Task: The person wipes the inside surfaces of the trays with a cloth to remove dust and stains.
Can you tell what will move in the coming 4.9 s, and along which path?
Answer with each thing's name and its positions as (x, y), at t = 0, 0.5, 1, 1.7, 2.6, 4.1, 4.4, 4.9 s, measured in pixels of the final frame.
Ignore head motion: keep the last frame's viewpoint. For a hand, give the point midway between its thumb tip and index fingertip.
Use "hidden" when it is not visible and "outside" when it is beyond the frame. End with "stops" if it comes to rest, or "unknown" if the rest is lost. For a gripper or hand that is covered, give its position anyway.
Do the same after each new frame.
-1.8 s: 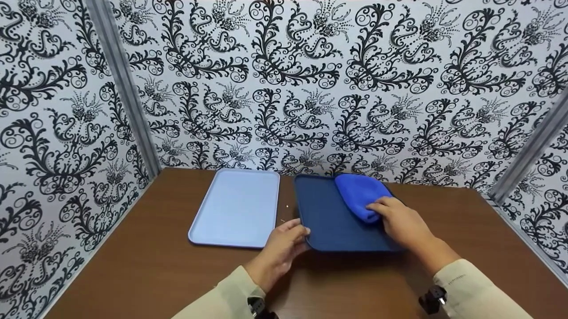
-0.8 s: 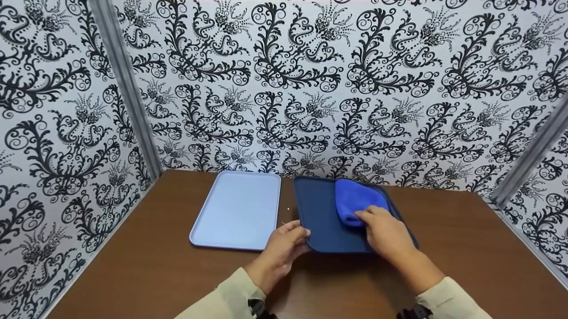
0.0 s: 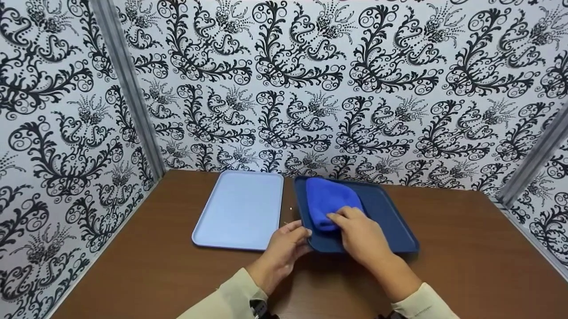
dark blue tray: (352, 214) (352, 214) (352, 213) (347, 211) (348, 211) (344, 209) stops
bright blue cloth: (331, 202) (325, 207) (338, 209) (362, 201) (358, 204) (329, 214) (343, 210) (360, 206)
right hand: (335, 222) (335, 230) (351, 229) (374, 221) (362, 224) (346, 234) (359, 228) (374, 225)

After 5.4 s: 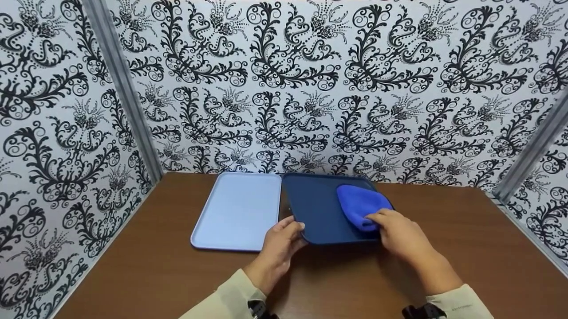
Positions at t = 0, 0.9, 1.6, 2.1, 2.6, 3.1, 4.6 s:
bright blue cloth: (363, 206) (337, 211) (325, 218) (342, 215) (362, 213) (381, 221) (393, 225)
right hand: (373, 224) (347, 234) (338, 240) (357, 233) (377, 228) (403, 217) (409, 209)

